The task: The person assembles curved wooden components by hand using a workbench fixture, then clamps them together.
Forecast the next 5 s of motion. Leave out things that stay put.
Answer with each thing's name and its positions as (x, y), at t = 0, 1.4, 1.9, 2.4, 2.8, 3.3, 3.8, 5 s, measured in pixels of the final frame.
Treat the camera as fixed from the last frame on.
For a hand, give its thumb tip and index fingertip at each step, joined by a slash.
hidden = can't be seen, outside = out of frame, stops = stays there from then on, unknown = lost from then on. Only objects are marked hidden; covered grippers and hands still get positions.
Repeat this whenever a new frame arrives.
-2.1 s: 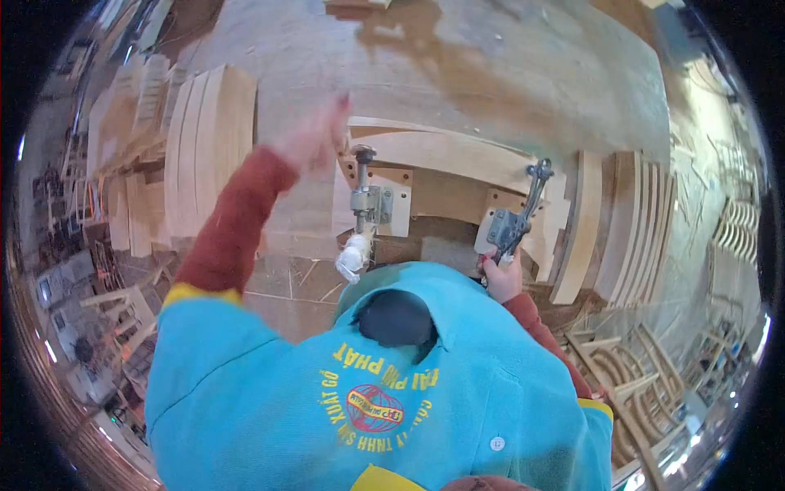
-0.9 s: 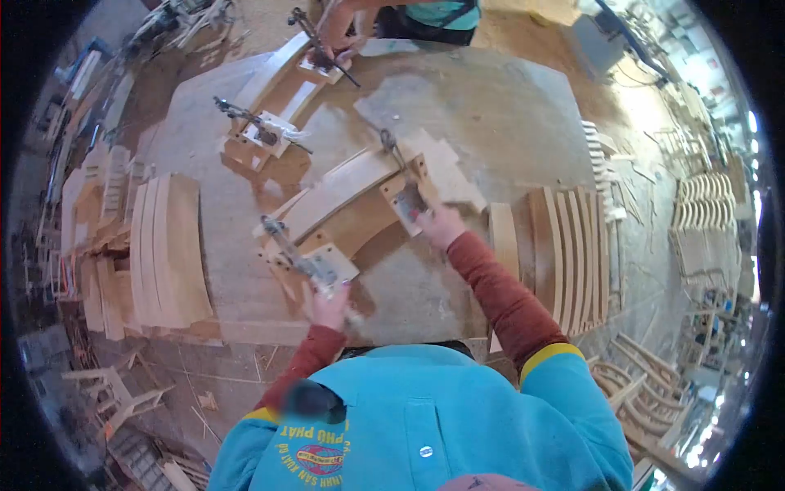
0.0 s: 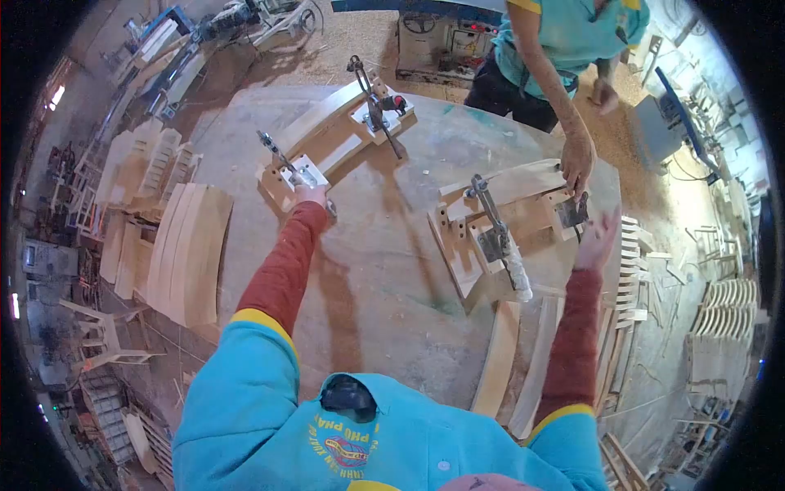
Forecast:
wooden jig with red-and-black clamp handle: (337, 145) (396, 327) (407, 324) (416, 312) stops
curved wooden slat: (319, 119) (379, 304) (377, 299) (390, 299) (237, 228) (171, 237) stops
curved wooden slat: (497, 358) (497, 358) (497, 358) (497, 358) (497, 358) (497, 358) (491, 394) (476, 349)
left hand: (317, 182)/(315, 186) (323, 317)/(307, 302) (335, 314)/(310, 300) (351, 310)/(353, 285) (218, 284)/(200, 260) (172, 279)/(153, 269) (172, 279)/(153, 267) (371, 419)/(404, 375)
right hand: (594, 222)/(619, 207) (376, 407)/(398, 376) (341, 386)/(347, 370) (440, 420)/(456, 388) (450, 417)/(478, 394) (473, 411)/(486, 387) (476, 408)/(505, 401) (440, 461)/(481, 481)

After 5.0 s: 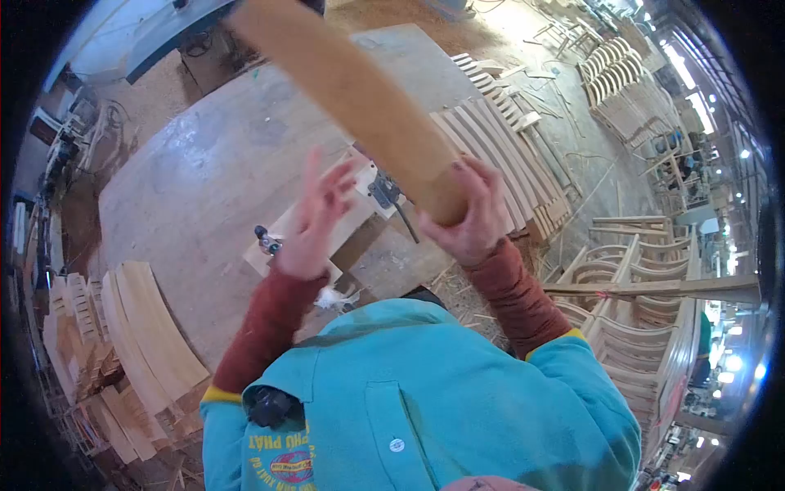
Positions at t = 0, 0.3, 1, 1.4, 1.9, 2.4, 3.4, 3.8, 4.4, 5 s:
wooden jig with red-and-black clamp handle: (337, 215) (337, 215) (337, 215) (340, 218) (342, 222) (340, 223) (317, 234) (320, 235) (322, 130) (394, 66)
curved wooden slat: (350, 98) (277, 139) (278, 150) (315, 196) (321, 192) (316, 194) (310, 193) (306, 198) (310, 98) (390, 42)
left hand: (321, 190)/(321, 153) (247, 160)/(290, 138) (256, 150)/(260, 150) (297, 191)/(301, 192) (301, 188)/(305, 188) (301, 186)/(303, 183) (294, 297)/(292, 298) (298, 289)/(300, 293) (322, 159)/(321, 163) (405, 66)/(377, 76)
right hand: (429, 212)/(458, 161) (374, 181)/(378, 134) (461, 209)/(457, 191) (416, 205)/(417, 188) (408, 209)/(414, 188) (398, 220)/(400, 195) (378, 248)/(395, 217) (377, 249)/(387, 212) (380, 99)/(382, 82) (447, 51)/(449, 41)

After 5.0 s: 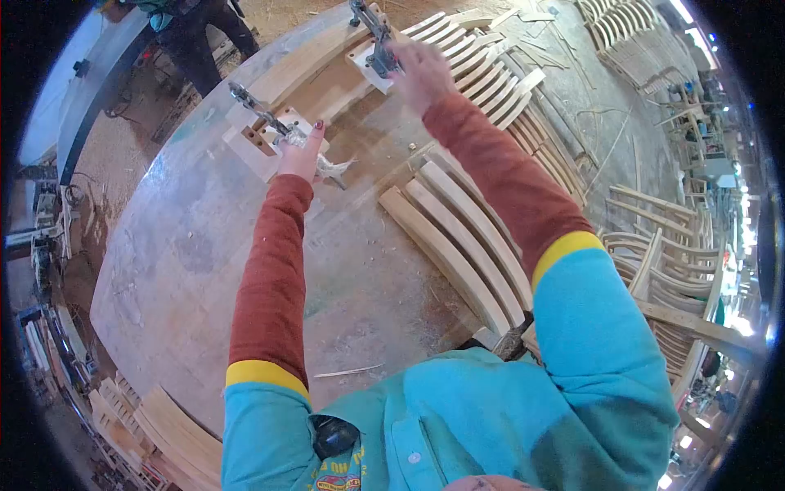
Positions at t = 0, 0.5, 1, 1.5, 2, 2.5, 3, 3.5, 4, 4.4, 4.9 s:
curved wooden slat: (448, 260) (448, 260) (448, 260) (448, 260) (420, 394) (430, 335) stops
left hand: (321, 125)/(291, 140) (284, 311)/(273, 297) (272, 405)/(271, 396) (284, 433)/(282, 426) (289, 443)/(267, 441) (293, 432)/(270, 425) (293, 427)/(281, 425) (295, 422)/(282, 415) unknown
right hand: (390, 75)/(390, 53) (397, 144)/(397, 141) (381, 165)/(385, 158) (352, 184)/(360, 174) (414, 327)/(409, 328) (449, 310)/(458, 284) (470, 296)/(473, 279) (462, 289)/(476, 265) stops

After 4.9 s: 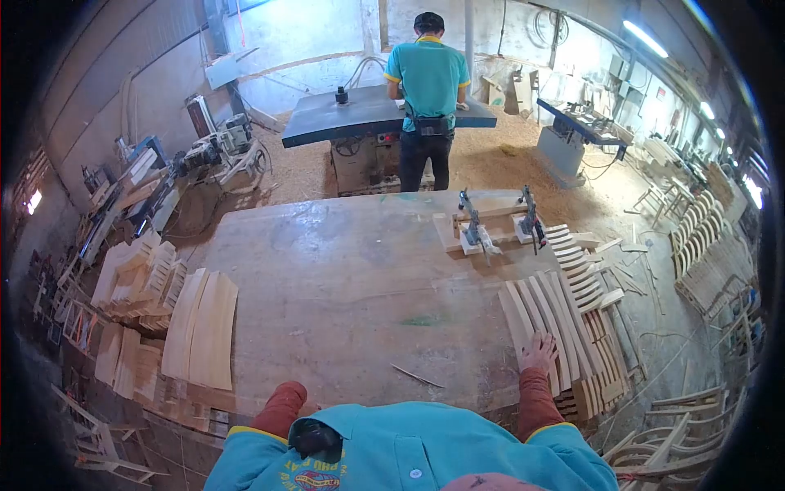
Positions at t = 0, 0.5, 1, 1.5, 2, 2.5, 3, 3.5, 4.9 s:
wooden jig with two white-handled clamps: hidden hidden hidden hidden hidden (351, 227) (351, 227) (351, 227) (355, 293)
curved wooden slat: hidden hidden hidden hidden hidden (343, 235) (343, 235) (343, 235) (311, 270)

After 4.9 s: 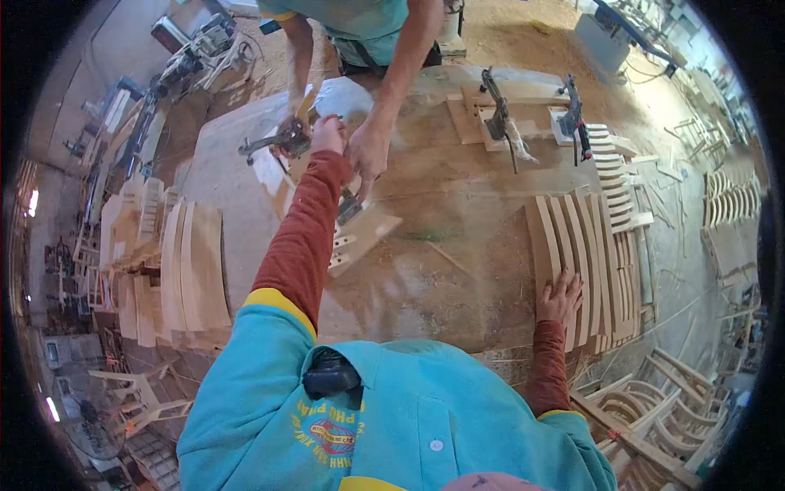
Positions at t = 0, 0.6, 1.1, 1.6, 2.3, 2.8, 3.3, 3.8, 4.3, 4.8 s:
wooden jig with two white-handled clamps: (337, 215) (317, 251) (318, 311) (355, 331) (427, 332) (427, 332) (404, 316) (404, 309) (407, 313) (397, 299)
curved wooden slat: (277, 194) (287, 248) (303, 274) (361, 285) (396, 195) (508, 244) (516, 279) (521, 275) stops
curved wooden slat: (542, 252) (542, 252) (542, 252) (542, 252) (542, 252) (542, 252) (542, 252) (545, 284) (550, 309) (519, 266)
left hand: (334, 122)/(337, 117) (389, 277)/(379, 271) (320, 347)/(287, 338) (257, 284)/(244, 257) (322, 233)/(326, 192) (396, 296)/(434, 254) (310, 363)/(305, 330) (306, 355)/(309, 333) (312, 357)/(314, 332) (307, 356)/(303, 334)
right hand: (552, 285)/(569, 268) (477, 247)/(504, 215) (397, 264)/(390, 261) (411, 370)/(405, 369) (476, 347)/(476, 324) (514, 323)/(548, 280) (519, 305)/(539, 281) (552, 310)/(557, 290) (546, 376)/(552, 357) (529, 287)/(540, 272)

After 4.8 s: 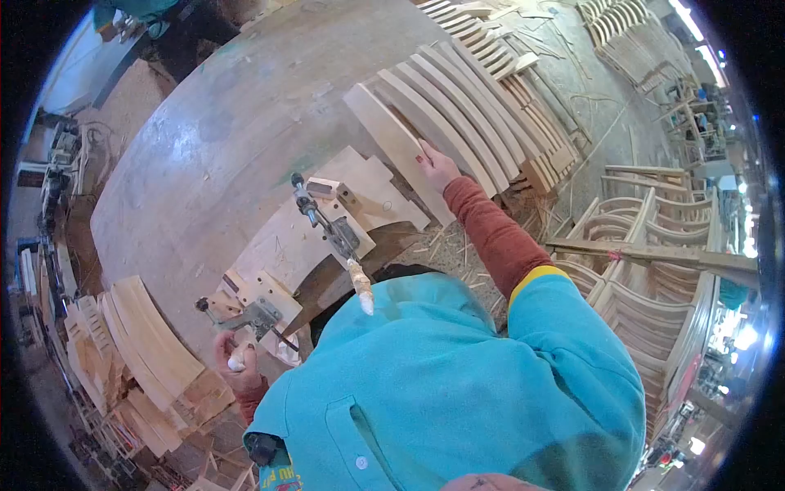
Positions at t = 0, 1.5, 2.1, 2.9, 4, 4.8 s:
wooden jig with two white-handled clamps: (294, 245) (269, 256) (259, 274) (276, 269) (271, 281) (235, 222)
curved wooden slat: (395, 145) (226, 196) (272, 229) (271, 229) (249, 255) (201, 221)
left hand: (248, 350)/(230, 332) (198, 212)/(206, 208) (247, 241)/(254, 229) (242, 250)/(250, 234) (283, 345)/(258, 337) (275, 272)/(275, 273)
right hand: (418, 158)/(422, 139) (351, 271)/(350, 237) (343, 278)/(346, 248) (342, 271)/(350, 236) (341, 275)/(337, 268) (258, 171)/(255, 155)

